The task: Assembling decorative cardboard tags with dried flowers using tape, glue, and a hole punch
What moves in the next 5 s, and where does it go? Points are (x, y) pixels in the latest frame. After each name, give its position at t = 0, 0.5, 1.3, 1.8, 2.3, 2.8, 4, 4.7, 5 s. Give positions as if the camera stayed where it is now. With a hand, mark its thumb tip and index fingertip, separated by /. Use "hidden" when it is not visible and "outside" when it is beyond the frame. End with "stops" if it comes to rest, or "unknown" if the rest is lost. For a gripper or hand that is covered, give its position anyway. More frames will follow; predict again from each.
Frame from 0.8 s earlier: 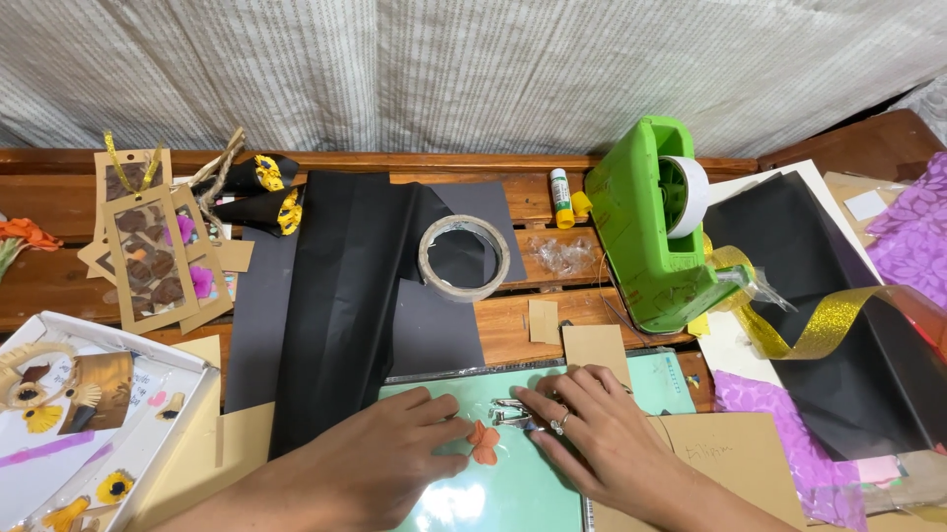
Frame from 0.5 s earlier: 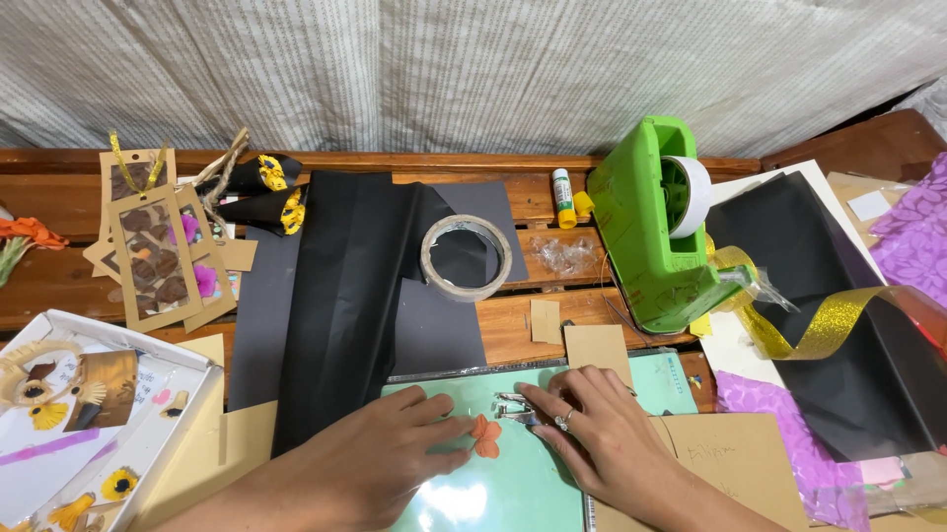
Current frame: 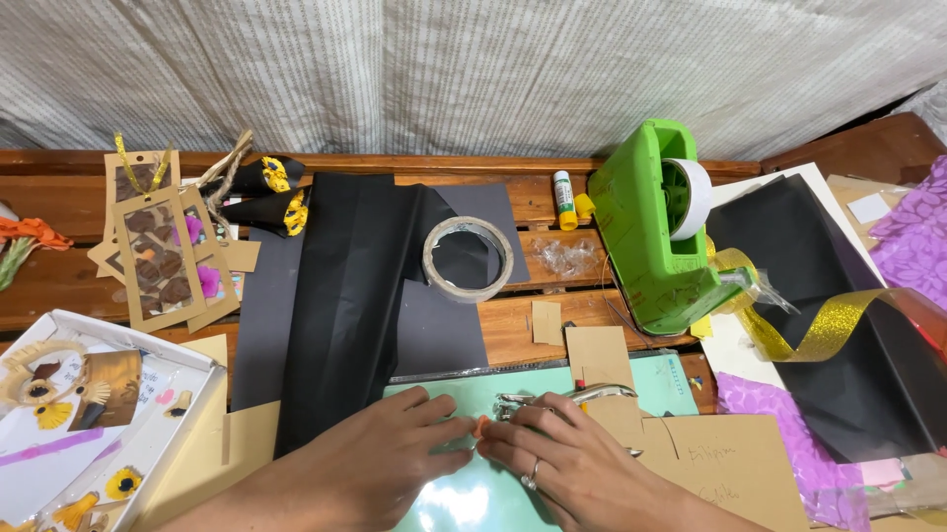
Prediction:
orange flower with green stem: (27, 239) (27, 239) (27, 239) (27, 239) (23, 236) (39, 213) (392, 363) (373, 363) (101, 221)
small orange floret: hidden hidden hidden hidden hidden hidden hidden (448, 324) (517, 325)
left hand: (427, 464)/(466, 456) (419, 469)/(473, 454) (410, 467)/(445, 467) (301, 420)/(340, 381) (22, 256)/outside (40, 239)/(10, 256) (409, 390)/(421, 357) (394, 381)/(407, 364) (120, 259)/(123, 247)
right hand: (519, 471)/(477, 447) (528, 469)/(475, 442) (572, 450)/(495, 431) (643, 418)/(594, 409) (685, 411)/(651, 407) (679, 417)/(641, 416) (416, 363)/(408, 354) (433, 338)/(439, 343) (503, 342)/(507, 340)

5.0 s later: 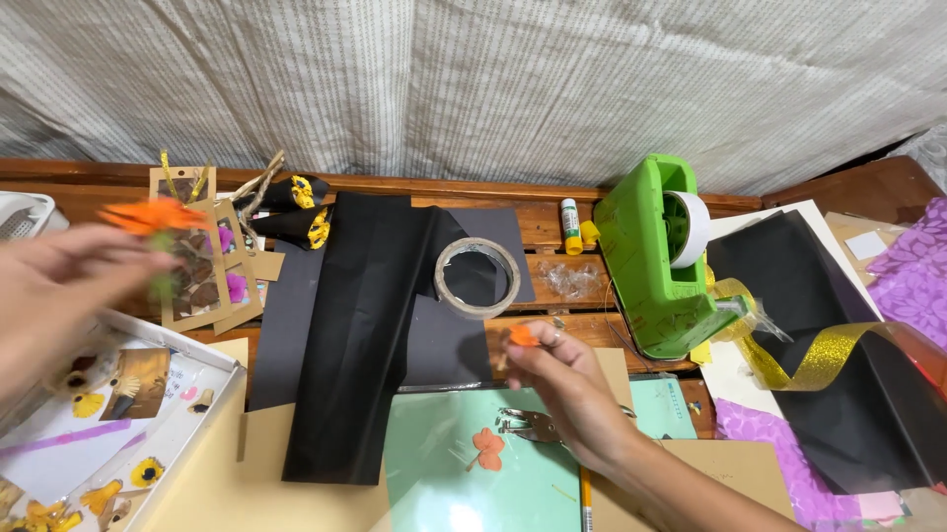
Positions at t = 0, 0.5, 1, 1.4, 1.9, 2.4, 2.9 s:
orange flower with green stem: (155, 225) (97, 275) stops
small orange floret: (521, 337) (566, 360) (519, 450) (516, 452) (496, 458) (490, 454) (486, 448)
left hand: (161, 261)/(164, 250) (73, 259)/(64, 274) (491, 489)/(511, 455) (504, 472)/(508, 471) (494, 479)/(495, 466) (478, 484)/(496, 467) (487, 461)/(489, 461)
right hand: (508, 353)/(511, 351) (555, 372)/(559, 368) (516, 458)/(514, 449) (552, 451)/(497, 442) (494, 461)/(496, 448) (492, 456)/(494, 447) (494, 450)/(492, 448)

